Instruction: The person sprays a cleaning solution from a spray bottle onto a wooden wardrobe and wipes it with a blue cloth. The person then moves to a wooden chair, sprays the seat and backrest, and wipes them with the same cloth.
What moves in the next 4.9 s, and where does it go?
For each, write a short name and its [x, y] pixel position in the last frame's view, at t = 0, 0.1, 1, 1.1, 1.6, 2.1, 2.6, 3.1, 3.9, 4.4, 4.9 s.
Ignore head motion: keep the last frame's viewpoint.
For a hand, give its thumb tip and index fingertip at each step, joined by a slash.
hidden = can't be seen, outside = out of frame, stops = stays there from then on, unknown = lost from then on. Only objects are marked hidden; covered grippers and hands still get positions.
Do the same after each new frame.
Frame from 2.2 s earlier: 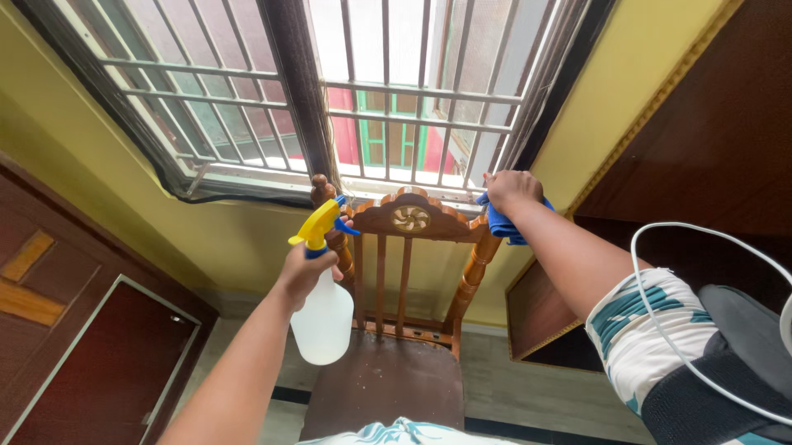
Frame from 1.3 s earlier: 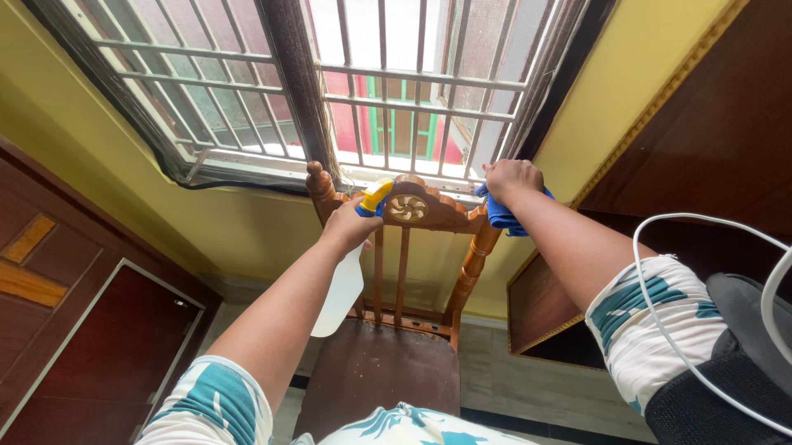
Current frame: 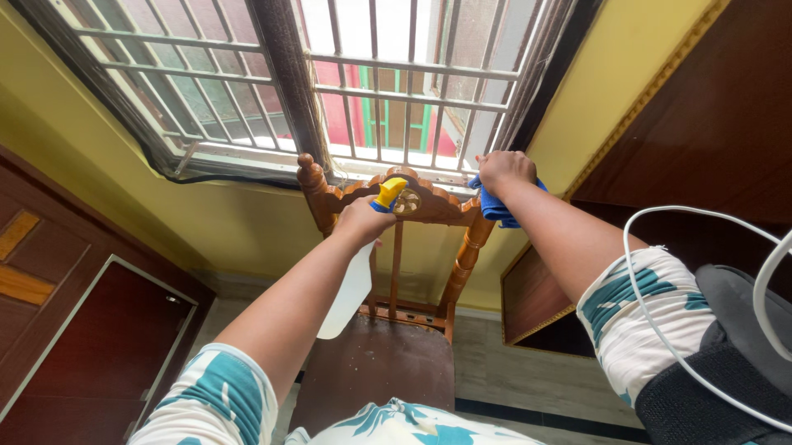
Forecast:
white spray bottle with yellow and blue trigger: [358, 265] [365, 264] [313, 158] [294, 121] [284, 93] [296, 90] [301, 95] [297, 97] [303, 102] [291, 100] [300, 100]
blue cloth: [497, 208] [497, 206] [496, 205] [496, 203] [500, 208] [505, 213] [445, 201] [430, 204] [368, 221] [357, 219] [383, 220]
left hand: [395, 218]/[388, 203] [403, 221]/[396, 206] [322, 106]/[312, 78] [297, 64]/[284, 37] [276, 39]/[268, 8] [310, 68]/[304, 61] [316, 77]/[306, 71] [312, 81]/[304, 71] [322, 90]/[314, 76] [310, 86]/[302, 75] [320, 91]/[310, 76]
right hand: [480, 155]/[490, 166] [479, 155]/[490, 166] [480, 151]/[489, 162] [480, 150]/[489, 161] [487, 155]/[490, 164] [494, 163]/[500, 166] [443, 157]/[445, 143] [385, 182]/[385, 175] [343, 199]/[338, 182] [343, 181]/[338, 169] [340, 204]/[338, 187]

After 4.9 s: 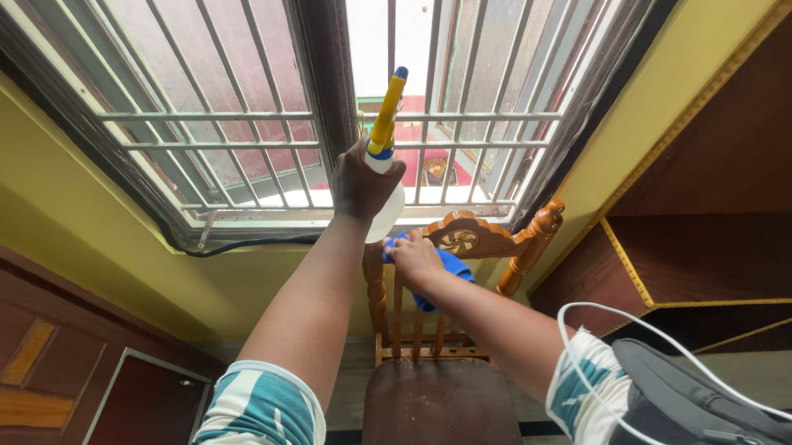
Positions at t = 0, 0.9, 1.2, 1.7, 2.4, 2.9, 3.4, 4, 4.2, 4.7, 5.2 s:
white spray bottle with yellow and blue trigger: [380, 173] [364, 178] [369, 177] [372, 174] [378, 176] [375, 173] [370, 177] [365, 178] [366, 178] [367, 180] [366, 186]
blue cloth: [445, 267] [483, 250] [503, 255] [520, 288] [569, 271] [562, 297] [566, 254] [552, 252] [563, 271] [538, 282] [582, 257]
left hand: [401, 161]/[386, 149] [379, 160]/[371, 157] [385, 160]/[374, 155] [388, 158]/[376, 152] [396, 162]/[384, 156] [394, 159]/[381, 150] [386, 162]/[376, 156] [375, 164]/[368, 158] stops
right hand: [400, 261]/[391, 245] [432, 241]/[425, 237] [462, 228]/[447, 215] [515, 249]/[503, 231] [533, 243]/[518, 223] [532, 271]/[522, 255] [545, 220]/[539, 205] [550, 198]/[554, 207] [565, 218]/[566, 219] [545, 238]/[549, 236] [538, 237]/[520, 220]

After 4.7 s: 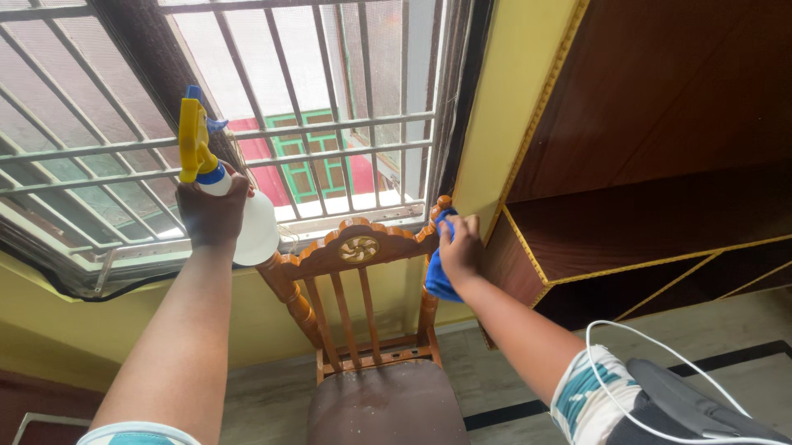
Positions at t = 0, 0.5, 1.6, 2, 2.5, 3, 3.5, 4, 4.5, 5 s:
white spray bottle with yellow and blue trigger: [233, 195] [230, 202] [220, 207] [254, 211] [250, 309] [268, 390] [261, 400] [248, 379] [182, 408] [153, 420]
blue cloth: [441, 268] [472, 238] [449, 241] [444, 241] [438, 240] [437, 237] [479, 219] [463, 260] [322, 270] [303, 256]
left hand: [242, 178]/[231, 174] [240, 182]/[229, 179] [225, 190]/[203, 180] [266, 193]/[255, 186] [224, 260]/[214, 262] [250, 321]/[242, 325] [253, 332]/[248, 321] [251, 313]/[248, 301] [186, 346]/[186, 327] [158, 363]/[161, 344]
right hand: [440, 225]/[445, 223] [431, 226]/[413, 212] [423, 202]/[439, 200] [415, 204]/[437, 192] [411, 203]/[431, 188] [409, 203]/[427, 186] [475, 172]/[474, 175] [456, 207]/[453, 208] [309, 208]/[301, 206] [265, 259]/[246, 246]

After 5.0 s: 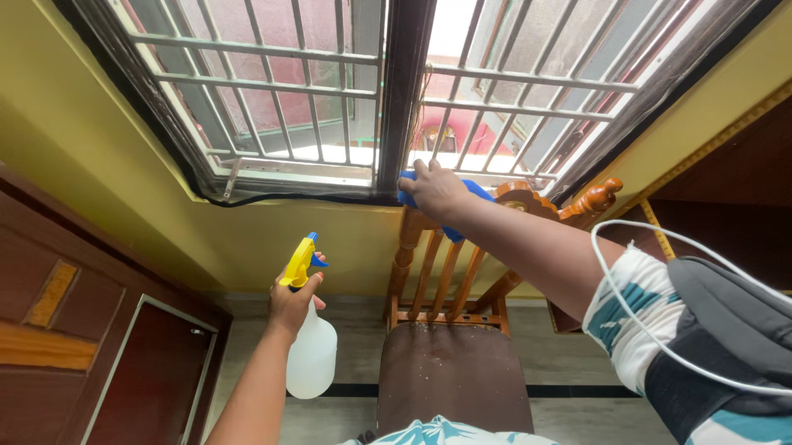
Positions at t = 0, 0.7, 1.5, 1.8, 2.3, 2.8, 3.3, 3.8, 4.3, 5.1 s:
white spray bottle with yellow and blue trigger: [309, 328] [308, 322] [309, 328] [306, 327] [307, 328] [315, 343] [380, 330] [428, 326] [427, 221] [421, 114]
blue cloth: [455, 205] [409, 221] [420, 223] [447, 220] [446, 215] [443, 244] [514, 306] [568, 308] [570, 303] [526, 288]
left hand: [319, 276]/[318, 258] [321, 273]/[322, 256] [320, 278]/[321, 257] [319, 279]/[321, 261] [321, 282]/[323, 262] [324, 296]/[324, 273] [403, 281]/[401, 262] [453, 275]/[449, 260] [447, 174]/[442, 164] [432, 59]/[427, 29]
right hand: [416, 199]/[398, 180] [419, 178]/[430, 163] [415, 230]/[399, 194] [424, 215]/[408, 189] [448, 169]/[445, 149] [445, 199]/[436, 187] [509, 266]/[500, 246] [570, 267]/[563, 249] [578, 267]/[581, 248] [529, 253]/[533, 230]

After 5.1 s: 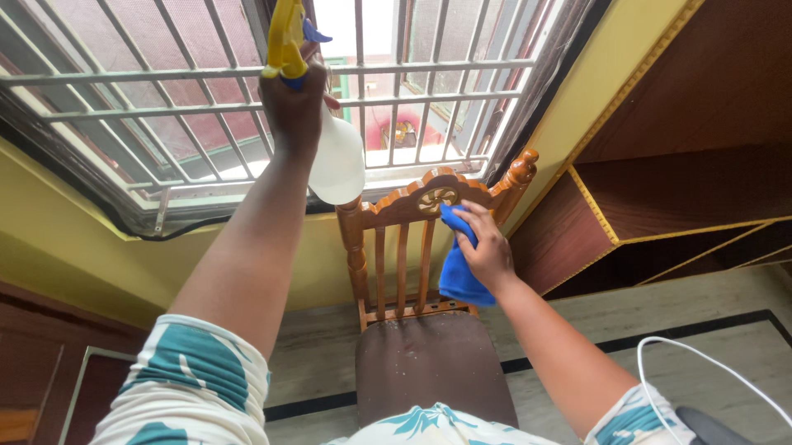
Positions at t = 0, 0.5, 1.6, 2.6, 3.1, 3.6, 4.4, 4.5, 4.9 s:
white spray bottle with yellow and blue trigger: [322, 121] [322, 121] [325, 129] [326, 130] [314, 124] [297, 126] [295, 125] [297, 125] [304, 127]
blue cloth: [460, 266] [445, 220] [413, 246] [388, 254] [380, 237] [383, 254] [418, 226] [397, 232] [418, 190]
left hand: [318, 68]/[307, 41] [330, 97]/[321, 95] [336, 108]/[324, 102] [337, 108]/[324, 103] [325, 104]/[311, 97] [302, 103]/[284, 92] [306, 103]/[293, 96] stops
right hand: [457, 233]/[456, 211] [445, 182]/[452, 158] [431, 212]/[438, 197] [405, 223]/[412, 210] [403, 210]/[415, 199] [398, 225]/[405, 213] [443, 200]/[454, 192] [414, 204]/[423, 195] [417, 201]/[414, 183]

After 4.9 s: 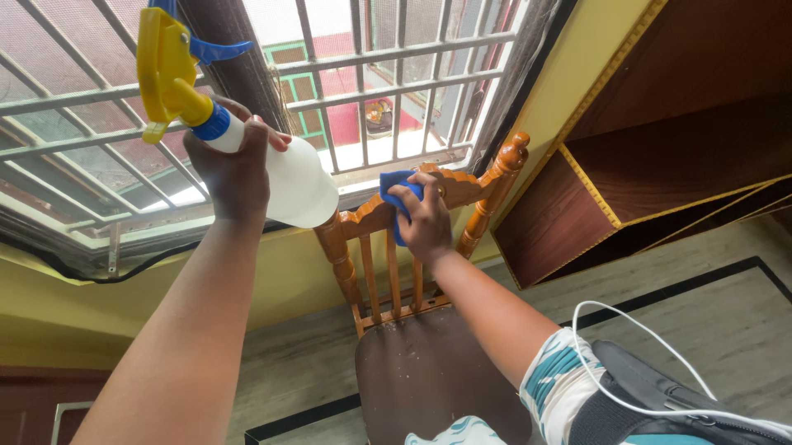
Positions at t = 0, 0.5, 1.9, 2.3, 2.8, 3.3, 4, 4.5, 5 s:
white spray bottle with yellow and blue trigger: [257, 151] [255, 154] [281, 157] [284, 159] [293, 154] [293, 159] [302, 157] [297, 164] [315, 166]
blue cloth: [400, 199] [458, 214] [516, 198] [495, 233] [524, 205] [509, 232] [491, 198] [470, 253] [478, 269]
left hand: [259, 123]/[237, 114] [252, 124]/[233, 119] [276, 130]/[254, 120] [279, 134]/[250, 121] [282, 122]/[269, 114] [283, 131]/[275, 122] [295, 121]/[280, 114] [297, 130]/[275, 120] [316, 123]/[296, 121]
right hand: [400, 211]/[394, 192] [468, 204]/[468, 187] [537, 148]/[533, 135] [509, 195]/[513, 184] [526, 192]/[521, 170] [513, 210]/[513, 195] [517, 175]/[545, 150] [490, 224]/[492, 216] [487, 233]/[487, 213]

